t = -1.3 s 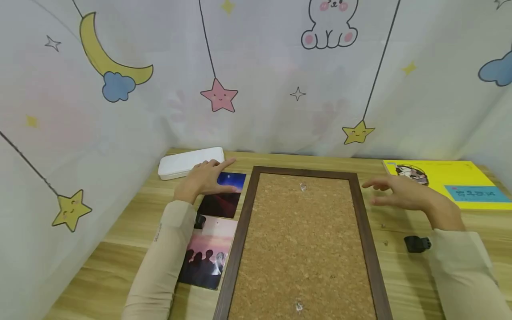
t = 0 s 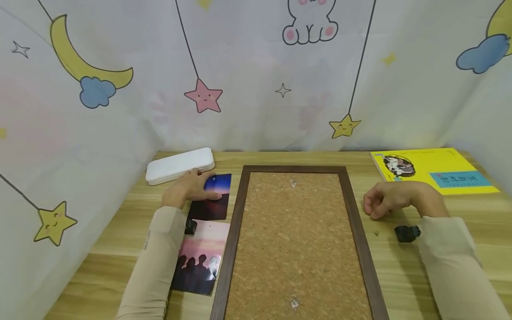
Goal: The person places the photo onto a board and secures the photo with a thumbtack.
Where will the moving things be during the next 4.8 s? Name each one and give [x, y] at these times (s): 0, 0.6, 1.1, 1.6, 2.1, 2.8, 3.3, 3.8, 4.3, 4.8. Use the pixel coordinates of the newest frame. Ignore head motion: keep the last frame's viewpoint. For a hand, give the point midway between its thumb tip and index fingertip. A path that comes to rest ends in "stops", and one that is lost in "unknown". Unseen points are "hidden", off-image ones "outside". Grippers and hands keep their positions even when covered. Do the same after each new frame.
dark blue sunset photo: [211, 197] [211, 201] [210, 200] [211, 197] [211, 193] [212, 184] [222, 174] [247, 181] [265, 188] [278, 194]
small metal thumbtack: hidden hidden [364, 202] [359, 180] [347, 161] [327, 156] [319, 150] [310, 150] [299, 155] [296, 157]
left hand: [214, 183] [212, 185] [212, 184] [213, 180] [209, 172] [209, 159] [216, 148] [241, 156] [258, 163] [270, 169]
right hand: [365, 216] [364, 210] [358, 198] [354, 181] [343, 162] [323, 158] [315, 151] [306, 152] [295, 156] [292, 159]

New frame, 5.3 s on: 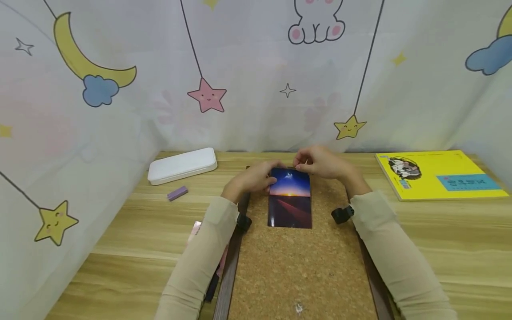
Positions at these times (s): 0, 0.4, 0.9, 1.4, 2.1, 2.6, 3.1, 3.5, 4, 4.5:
dark blue sunset photo: [290, 198] [291, 202] [295, 205] stops
small metal thumbtack: [294, 166] [293, 171] [292, 178] [291, 184] stops
left hand: [278, 174] [279, 177] [282, 179] [278, 184] [279, 185] [279, 185] [279, 185] [278, 184] [277, 185] [273, 187]
right hand: [290, 167] [288, 172] [287, 178] [287, 184] [285, 184] [286, 184] [287, 184] [286, 185] [289, 187] [293, 188]

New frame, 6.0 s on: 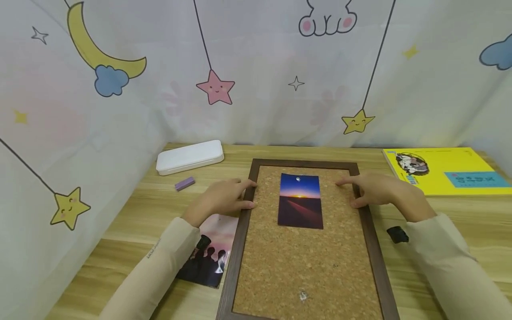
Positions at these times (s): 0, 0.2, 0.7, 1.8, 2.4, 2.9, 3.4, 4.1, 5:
pink photo with silhouettes: [210, 252] [210, 252] [210, 252] [208, 244] [206, 244] [196, 252] [205, 259] [251, 261] [285, 270]
small metal thumbtack: hidden [387, 230] [387, 230] hidden hidden [384, 224] [375, 218] [357, 210] [333, 206]
left hand: [252, 194] [245, 197] [221, 209] [208, 220] [203, 215] [198, 219] [207, 221] [241, 223] [276, 228]
right hand: [336, 194] [342, 196] [366, 207] [379, 228] [380, 226] [378, 223] [371, 218] [352, 209] [330, 205]

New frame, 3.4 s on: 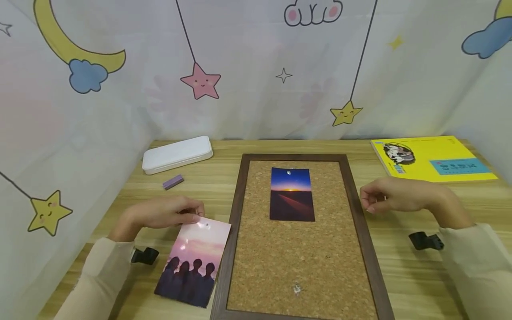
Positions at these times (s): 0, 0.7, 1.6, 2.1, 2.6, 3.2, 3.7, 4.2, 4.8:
pink photo with silhouettes: [194, 260] [241, 259] [273, 266] [286, 262] [296, 265] [295, 266] stops
small metal thumbtack: [365, 209] [348, 202] [324, 199] [313, 205] [301, 221] [292, 230] stops
left hand: [197, 220] [232, 221] [268, 224] [276, 221] [278, 225] [278, 222] [278, 221] [275, 221] [271, 221]
right hand: [361, 210] [342, 201] [321, 198] [311, 204] [298, 219] [289, 227] [286, 226] stops

